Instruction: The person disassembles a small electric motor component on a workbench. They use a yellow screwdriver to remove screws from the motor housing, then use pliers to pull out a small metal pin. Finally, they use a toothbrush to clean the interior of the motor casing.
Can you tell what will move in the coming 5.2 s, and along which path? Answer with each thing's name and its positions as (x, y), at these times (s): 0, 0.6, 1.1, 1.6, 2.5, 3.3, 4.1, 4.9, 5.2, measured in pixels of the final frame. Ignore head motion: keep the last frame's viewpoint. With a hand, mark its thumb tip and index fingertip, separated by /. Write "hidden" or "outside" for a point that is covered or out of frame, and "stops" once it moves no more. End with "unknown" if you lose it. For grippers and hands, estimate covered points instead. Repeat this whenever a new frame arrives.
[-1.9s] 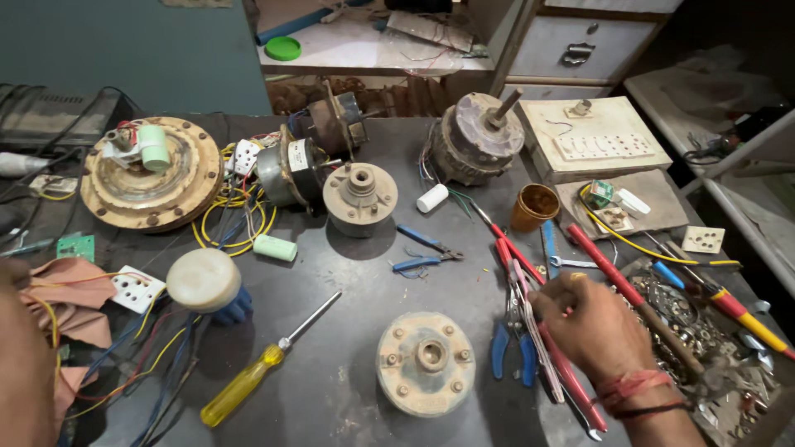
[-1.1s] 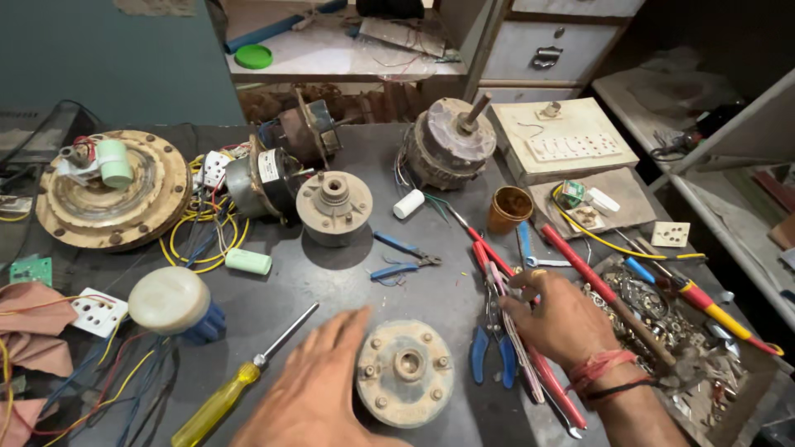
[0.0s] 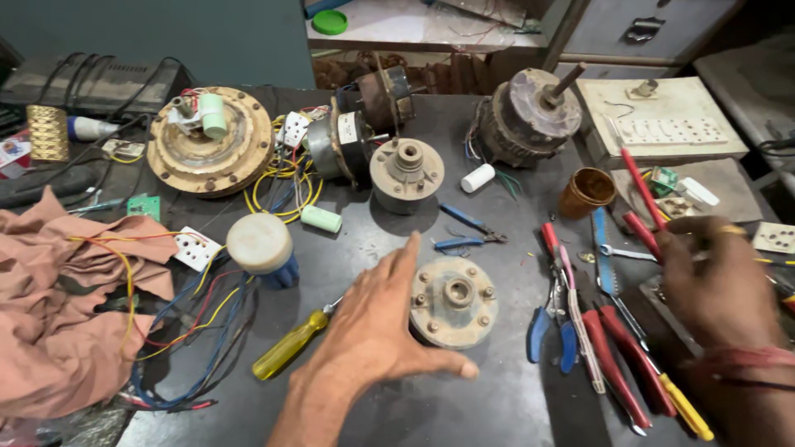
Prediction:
yellow-handled screwdriver: (313, 323) (313, 323) (313, 323) (316, 322) (578, 236) (540, 260) (526, 268) (489, 273) (511, 277)
long red screwdriver: (652, 207) (590, 256) (571, 257) (572, 315) stops
left hand: (461, 363)/(405, 232) (511, 289)/(475, 299) (400, 237)/(396, 229) (313, 335)/(308, 313) (462, 388)/(412, 242) (464, 361)/(420, 248) (466, 361)/(421, 250) (481, 339)/(467, 278) (482, 338)/(480, 297)
right hand: (666, 240)/(675, 234) (606, 249)/(597, 241) (615, 263)/(641, 299) (609, 256)/(638, 245) (592, 221)/(693, 158) (530, 254)/(598, 202) (584, 214)/(559, 214) (531, 255)/(515, 214) (546, 250)/(536, 217)

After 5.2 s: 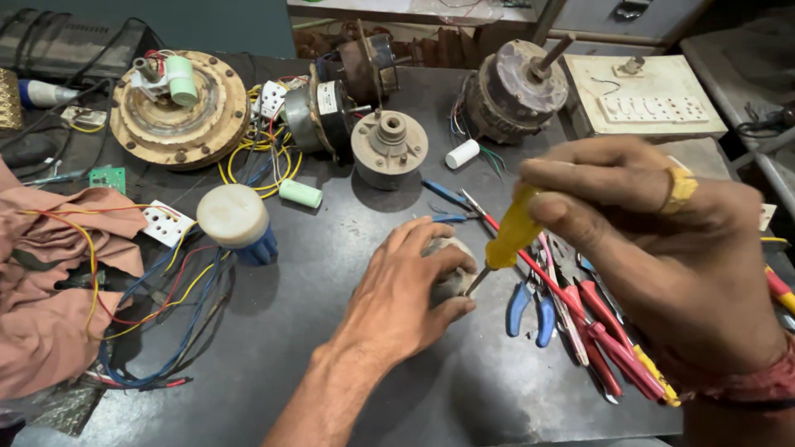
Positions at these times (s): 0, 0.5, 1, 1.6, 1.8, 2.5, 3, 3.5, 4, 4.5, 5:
yellow-handled screwdriver: (509, 240) (517, 242) (513, 240) (510, 240) (519, 237) (512, 236) (512, 236) (514, 236) (517, 226) (521, 231) (640, 184)
left hand: (469, 312)/(468, 271) (475, 313)/(468, 284) (476, 308)/(466, 285) (477, 309)/(466, 284) (477, 309)/(465, 286) (476, 309)/(467, 286) (473, 312)/(467, 288) (473, 310)/(469, 285) (474, 307)/(466, 284) (476, 304)/(467, 285) (474, 308)/(471, 294)
right hand: (542, 217)/(533, 183) (548, 225)/(537, 187) (529, 224)/(518, 191) (550, 224)/(530, 190) (548, 215)/(530, 185) (545, 216)/(525, 183) (555, 217)/(531, 183) (557, 211)/(535, 181) (547, 200)/(541, 158) (568, 208)/(547, 164) (758, 116)/(749, 75)

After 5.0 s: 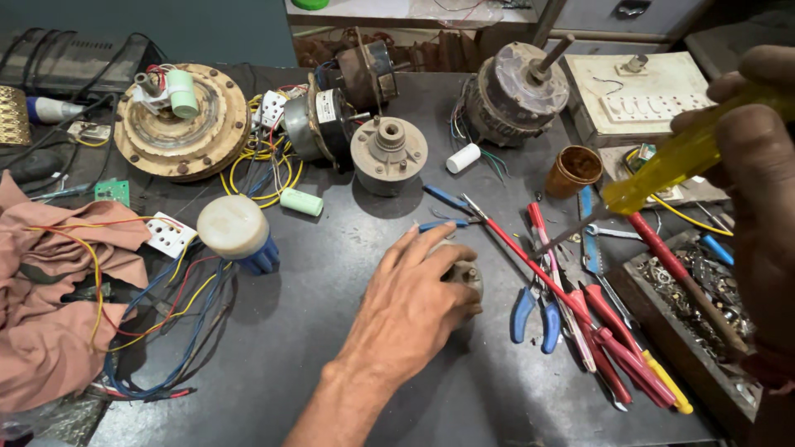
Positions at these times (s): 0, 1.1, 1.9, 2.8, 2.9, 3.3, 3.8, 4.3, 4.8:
round grey motor housing: (456, 276) (462, 279) (442, 282) (442, 282) (442, 282) (442, 282) (442, 282) (442, 282) (432, 280)
yellow-handled screwdriver: (636, 189) (605, 206) (636, 190) (613, 202) (617, 200) (609, 207) (597, 208) (493, 231) (449, 246)
left hand: (476, 315)/(472, 300) (488, 309)/(474, 288) (502, 394)/(486, 317) (447, 376)/(444, 370) (448, 377)/(427, 357) (446, 340)/(401, 319) (393, 319)/(374, 320) (374, 298)/(355, 255) (424, 327)/(404, 263)
right hand: (751, 119)/(743, 77) (673, 144)/(689, 101) (721, 121)/(733, 77) (671, 144)/(686, 106) (674, 144)/(681, 108) (658, 155)/(659, 121) (639, 153)/(647, 117) (521, 204)/(537, 160) (465, 228)/(475, 182)

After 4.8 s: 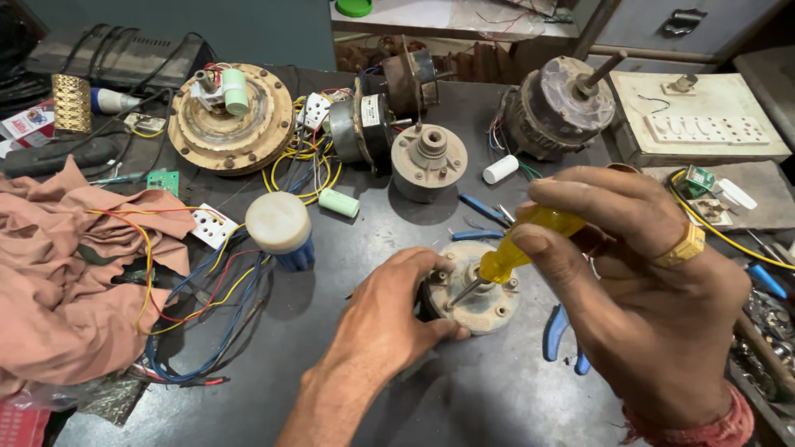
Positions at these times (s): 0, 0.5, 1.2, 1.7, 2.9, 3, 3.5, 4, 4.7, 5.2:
round grey motor housing: (472, 288) (468, 289) (467, 289) (476, 291) (474, 289) (473, 290) (477, 288) (492, 285) (486, 295) (496, 300)
yellow-handled screwdriver: (509, 255) (479, 267) (485, 270) (507, 283) (479, 251) (472, 251) (483, 267) (485, 260) (624, 257) (614, 261)
left hand: (461, 335)/(443, 269) (460, 335)/(444, 274) (462, 335)/(434, 285) (478, 346)/(456, 249) (475, 341)/(450, 243) (472, 344)/(454, 244) (499, 345)/(444, 232) (502, 345)/(463, 230) (518, 355)/(458, 238) (505, 356)/(479, 234)
right hand: (526, 238)/(542, 192) (494, 259)/(495, 205) (499, 254)/(500, 204) (582, 215)/(561, 235) (534, 183)/(506, 219) (527, 182)/(510, 229) (568, 206)/(537, 226) (561, 162)/(546, 216) (794, 213)/(757, 242) (772, 211)/(722, 247)

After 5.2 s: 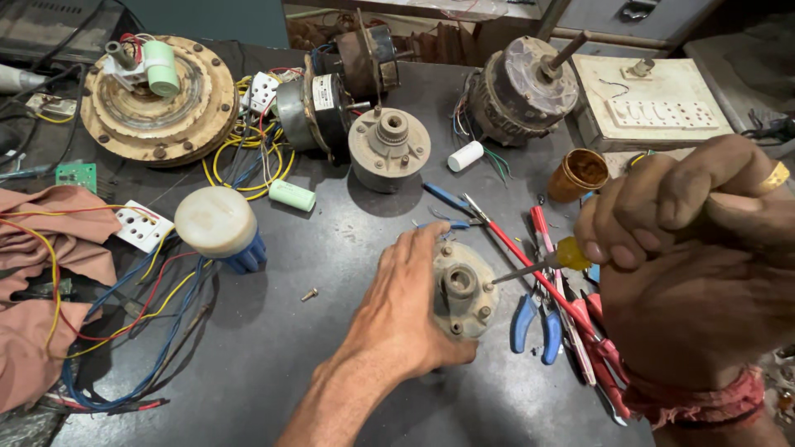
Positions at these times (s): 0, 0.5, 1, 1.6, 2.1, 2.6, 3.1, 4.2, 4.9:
round grey motor housing: (457, 292) (456, 291) (457, 300) (457, 305) (458, 302) (452, 276) (449, 270) stops
yellow-handled screwdriver: (576, 252) (553, 235) (560, 245) (548, 268) (564, 270) (568, 239) (526, 243) (537, 246) (528, 245)
left hand: (468, 350)/(438, 223) (479, 352)/(436, 223) (487, 350)/(444, 240) (474, 362)/(454, 246) (465, 367)/(464, 247) (444, 323)/(453, 224) (468, 322)/(472, 264) (472, 319)/(467, 284) (470, 321)/(465, 282)
right hand: (734, 198)/(683, 235) (629, 196)/(593, 196) (698, 162)/(654, 224) (689, 197)/(665, 250) (686, 174)/(660, 242) (665, 159)/(614, 186) (541, 203)/(532, 152) (573, 198)/(566, 170) (587, 211)/(571, 174)

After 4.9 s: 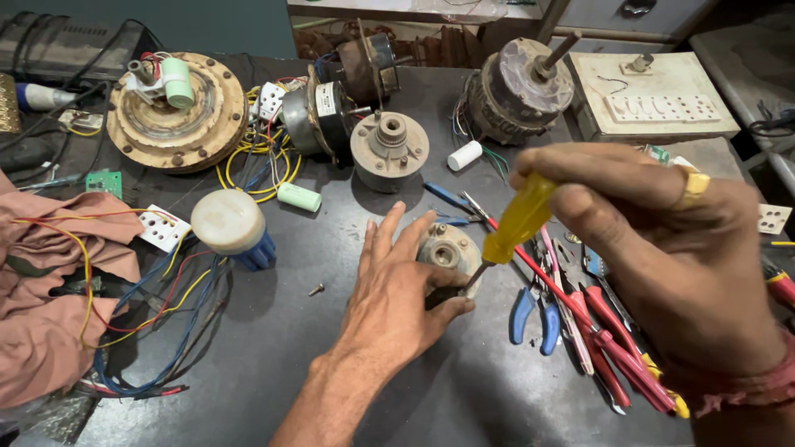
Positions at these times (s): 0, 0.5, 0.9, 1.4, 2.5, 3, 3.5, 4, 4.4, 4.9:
right hand: (565, 200)/(549, 166) (555, 193)/(544, 159) (538, 203)/(533, 157) (534, 197)/(536, 167) (551, 187)/(544, 155) (554, 186)/(550, 164) (549, 178)/(537, 146) (546, 188)/(554, 157) (548, 196)/(533, 165) (557, 180)/(546, 153)

